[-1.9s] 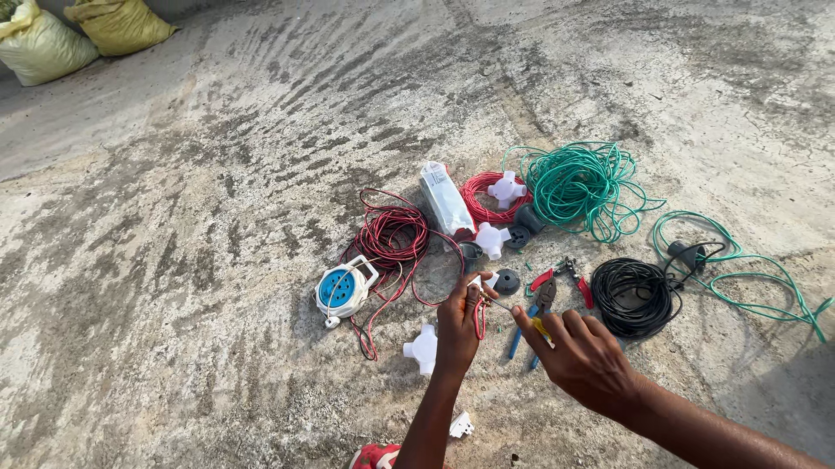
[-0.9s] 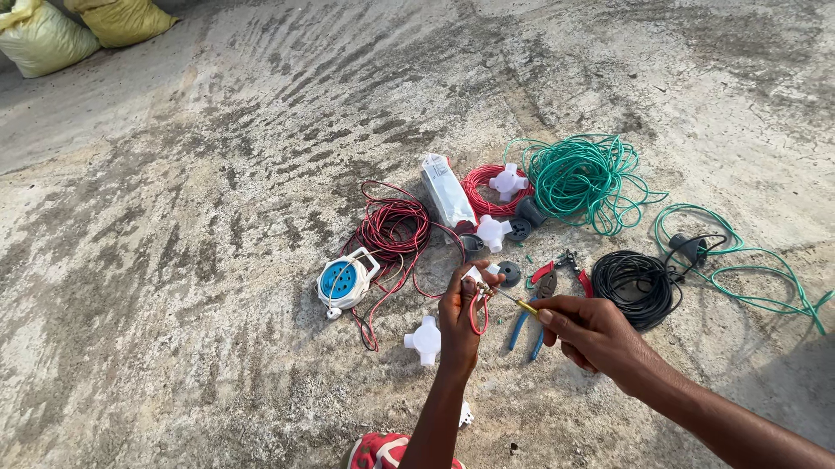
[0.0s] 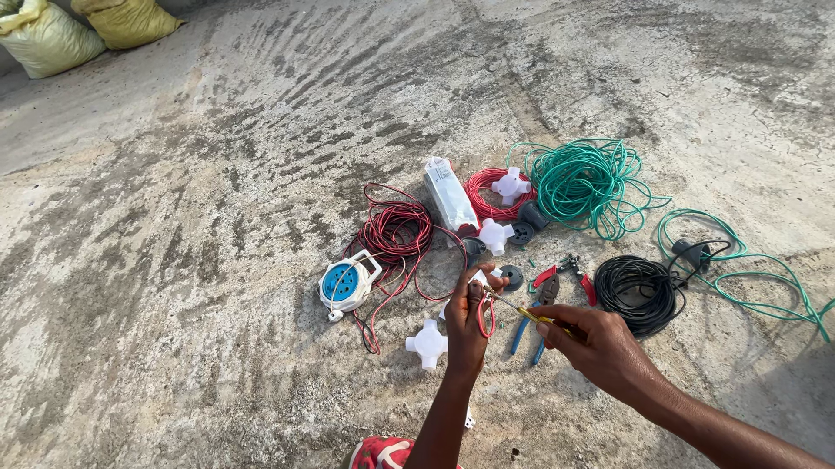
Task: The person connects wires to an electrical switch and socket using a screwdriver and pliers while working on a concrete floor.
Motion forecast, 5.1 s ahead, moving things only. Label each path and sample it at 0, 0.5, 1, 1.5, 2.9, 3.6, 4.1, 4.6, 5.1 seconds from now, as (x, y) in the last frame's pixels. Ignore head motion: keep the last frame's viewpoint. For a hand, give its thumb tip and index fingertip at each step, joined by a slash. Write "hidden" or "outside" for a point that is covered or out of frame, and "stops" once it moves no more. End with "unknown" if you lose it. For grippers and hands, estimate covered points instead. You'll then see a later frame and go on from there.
yellow-handled screwdriver: (531, 315) (531, 316) (528, 312) (524, 312) (531, 311) (537, 314) (539, 315) (539, 315) (528, 284)
short red wire: (485, 318) (485, 320) (484, 317) (484, 319) (483, 315) (485, 318) (484, 319) (488, 322) (503, 328)
left hand: (476, 281)/(491, 266) (479, 283)/(490, 266) (476, 283)/(487, 267) (476, 282)/(485, 267) (476, 278)/(489, 266) (478, 280)/(491, 266) (477, 281)/(490, 268) (479, 286)/(491, 272) (491, 292)/(501, 276)
right hand: (542, 334)/(536, 312) (543, 332)/(537, 313) (535, 325)/(532, 312) (537, 326)/(530, 311) (542, 327)/(532, 305) (544, 330)/(533, 304) (544, 330)/(533, 303) (541, 326)/(537, 305) (514, 298)/(530, 316)

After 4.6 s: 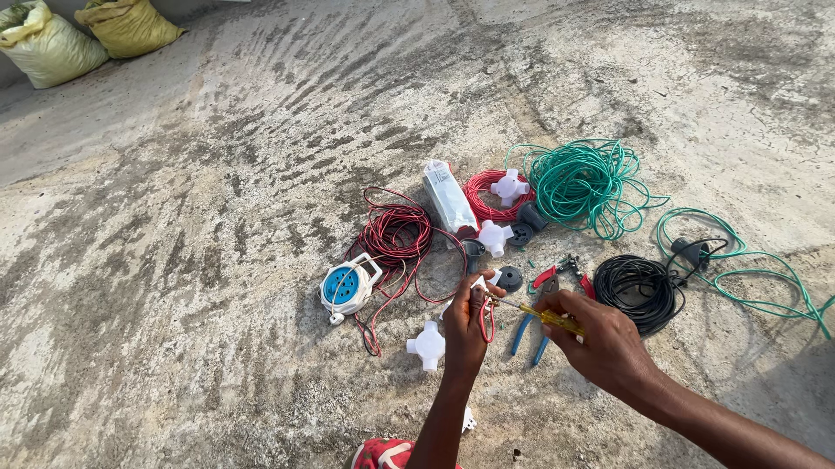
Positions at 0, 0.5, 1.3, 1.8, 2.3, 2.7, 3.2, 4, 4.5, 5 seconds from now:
yellow-handled screwdriver: (539, 315) (528, 285) (519, 313) (513, 341) (547, 343) (539, 344) (511, 334) (519, 320) (513, 296) (499, 314)
narrow white two-pin socket: (479, 287) (493, 291) (496, 314) (493, 336) (484, 330) (491, 335) (468, 308) (470, 281) (434, 298) (480, 333)
short red wire: (488, 323) (503, 329) (506, 348) (490, 361) (487, 353) (496, 357) (487, 321) (488, 306) (448, 301) (474, 338)
left hand: (479, 287)/(491, 273) (491, 293)/(501, 277) (494, 311)/(506, 301) (492, 330)/(507, 329) (483, 326)/(496, 326) (489, 330)/(501, 329) (469, 308)/(469, 301) (478, 303)/(482, 297) (468, 308)/(467, 305) (464, 315)/(476, 323)
right hand: (541, 327)/(536, 305) (514, 299)/(530, 316) (513, 321)/(517, 305) (509, 347)/(507, 334) (534, 351)/(537, 349) (526, 350)/(527, 350) (490, 340)/(494, 344) (503, 325)/(500, 325) (499, 306)/(501, 299) (490, 319)/(491, 319)

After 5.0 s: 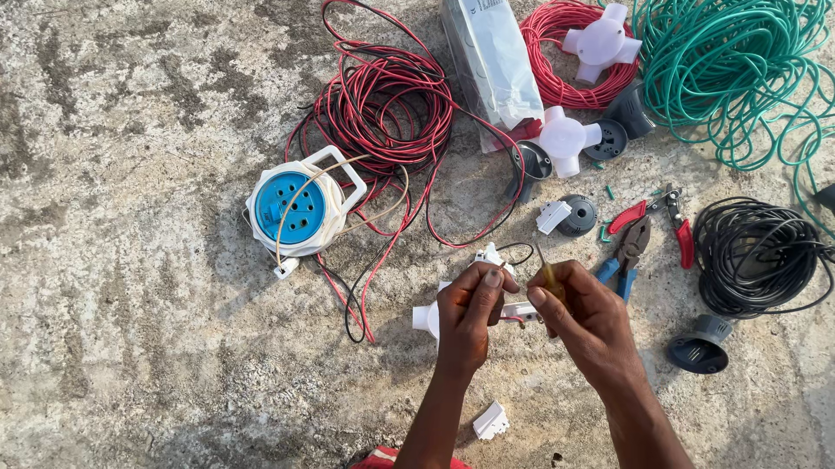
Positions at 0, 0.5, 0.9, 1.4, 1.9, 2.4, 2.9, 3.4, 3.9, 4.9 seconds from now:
yellow-handled screwdriver: (551, 278) (536, 281) (517, 294) (578, 266) (547, 277) (601, 277) (601, 294) (615, 296) (583, 304) (583, 303)
narrow white two-pin socket: (519, 311) (526, 308) (534, 331) (514, 275) (499, 277) (507, 258) (514, 263) (509, 269) (510, 270) (495, 261)
short red wire: (510, 319) (505, 318) (508, 331) (504, 291) (517, 268) (552, 272) (555, 275) (560, 277) (542, 277) (547, 322)
left hand: (492, 274)/(511, 288) (504, 287)/(516, 303) (505, 289)/(516, 296) (501, 268)/(514, 267) (473, 262)/(483, 252) (508, 263)/(501, 224) (520, 268)/(512, 234) (519, 280)/(508, 246) (520, 282)/(501, 254) (499, 274)/(489, 248)
right hand: (539, 289)/(530, 276) (536, 286)/(527, 264) (531, 299)/(517, 280) (545, 283)/(543, 265) (522, 284)/(516, 274) (578, 277)/(571, 269) (576, 282)/(573, 271) (594, 279)/(589, 270) (556, 291)/(558, 286) (555, 303)/(547, 289)

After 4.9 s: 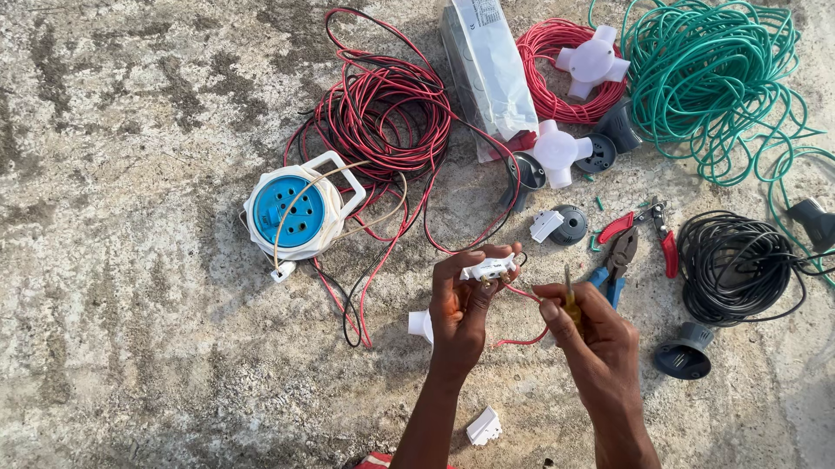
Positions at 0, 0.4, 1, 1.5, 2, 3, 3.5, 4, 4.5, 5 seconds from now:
yellow-handled screwdriver: (571, 309) (537, 334) (533, 331) (539, 321) (536, 298) (551, 275) (552, 273) (549, 266) (552, 268) (550, 273)
short red wire: (538, 328) (519, 313) (521, 308) (513, 312) (513, 307) (542, 319) (549, 315) (553, 314) (551, 316) (542, 300)
left hand: (493, 281)/(485, 256) (483, 280)/(481, 261) (481, 277)/(482, 262) (487, 282)/(507, 258) (487, 292)/(506, 244) (502, 281)/(504, 249) (502, 276)/(498, 247) (503, 278)/(494, 237) stops
right hand: (546, 309)/(537, 296) (534, 343)/(525, 307) (528, 342)/(515, 313) (548, 327)/(526, 308) (539, 325)/(532, 291) (525, 278)/(533, 263) (523, 280)/(527, 265) (522, 275)/(527, 264) (521, 284)/(524, 263) (525, 281)/(529, 268)

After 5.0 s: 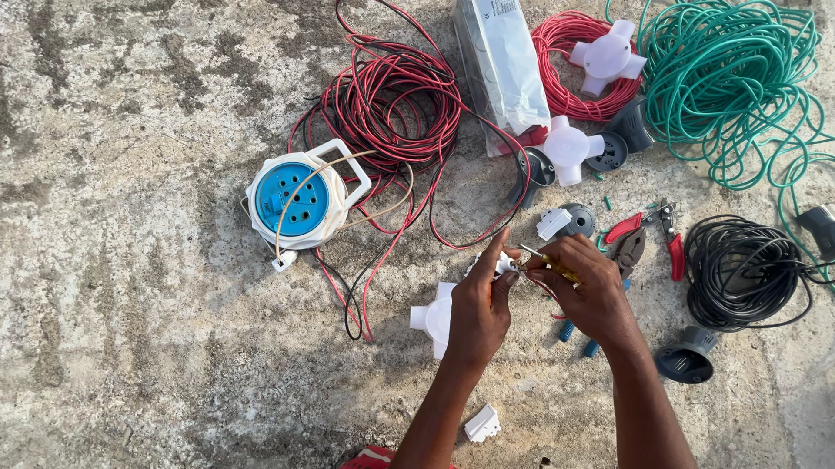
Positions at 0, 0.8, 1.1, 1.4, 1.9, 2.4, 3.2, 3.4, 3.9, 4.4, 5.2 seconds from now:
yellow-handled screwdriver: (557, 267) (579, 258) (551, 268) (558, 280) (558, 288) (567, 288) (566, 269) (519, 286) (504, 228) (541, 247) (554, 264)
narrow white two-pin socket: (505, 264) (496, 262) (495, 262) (493, 266) (495, 264) (513, 270) (491, 257) (483, 247) (473, 241) (479, 243) (461, 256)
short red wire: (548, 294) (542, 282) (541, 311) (542, 319) (532, 303) (517, 294) (517, 294) (497, 299) (508, 287) (515, 279) (534, 282)
left hand: (514, 276)/(502, 228) (504, 268)/(501, 233) (504, 269)/(497, 238) (503, 273)/(496, 244) (495, 268)/(491, 241) (494, 266)/(501, 249) (488, 261)/(484, 230) (490, 264)/(472, 220) (480, 258)/(464, 218) (483, 259)/(478, 234) (483, 253)/(474, 242)
right hand: (531, 275)/(536, 262) (548, 268)/(550, 262) (518, 281)/(520, 273) (525, 289)/(529, 277) (534, 282)/(543, 275) (530, 285)/(533, 264) (532, 271)/(532, 254) (497, 284)/(507, 261) (478, 232)/(487, 211) (518, 250)/(520, 245) (534, 268)/(527, 272)

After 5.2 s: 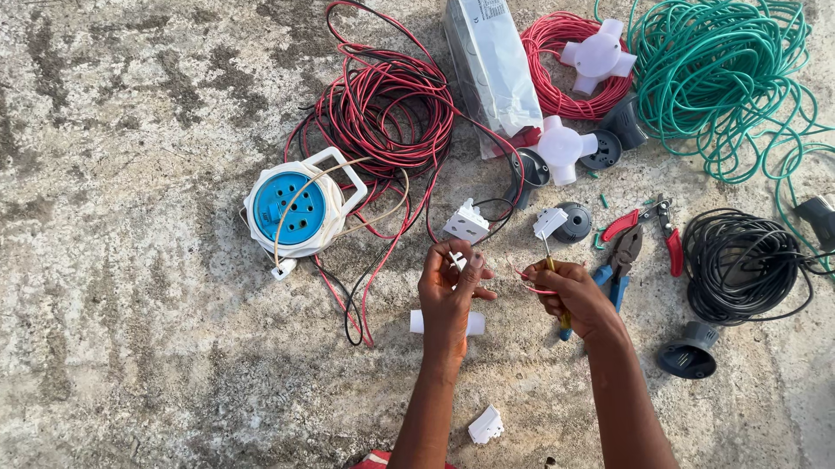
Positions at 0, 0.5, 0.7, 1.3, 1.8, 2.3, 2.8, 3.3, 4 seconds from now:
yellow-handled screwdriver: (551, 267) (558, 262) (558, 273) (561, 273) (522, 264) (597, 306) (665, 344) (727, 379) (543, 310)
narrow white two-pin socket: (458, 262) (460, 285) (474, 286) (476, 297) (476, 300) (476, 302) (464, 302) (461, 285) (471, 288)
short red wire: (534, 285) (532, 265) (520, 272) (510, 272) (504, 273) (498, 273) (492, 285) (494, 281) (504, 272)
left hand: (479, 259)/(470, 247) (481, 257)/(473, 270) (509, 271)/(504, 257) (503, 268)/(499, 256) (502, 270)/(495, 256) (496, 276)/(492, 265) (488, 281)/(485, 270) (491, 271)/(488, 262) (501, 267)/(506, 257)
right hand: (533, 271)/(527, 275) (534, 256)/(531, 262) (529, 269)/(523, 268) (518, 267)/(516, 255) (511, 255)/(519, 255) (723, 361)/(725, 349) (744, 389)/(745, 371) (695, 363)/(689, 342) (573, 291)/(604, 289)

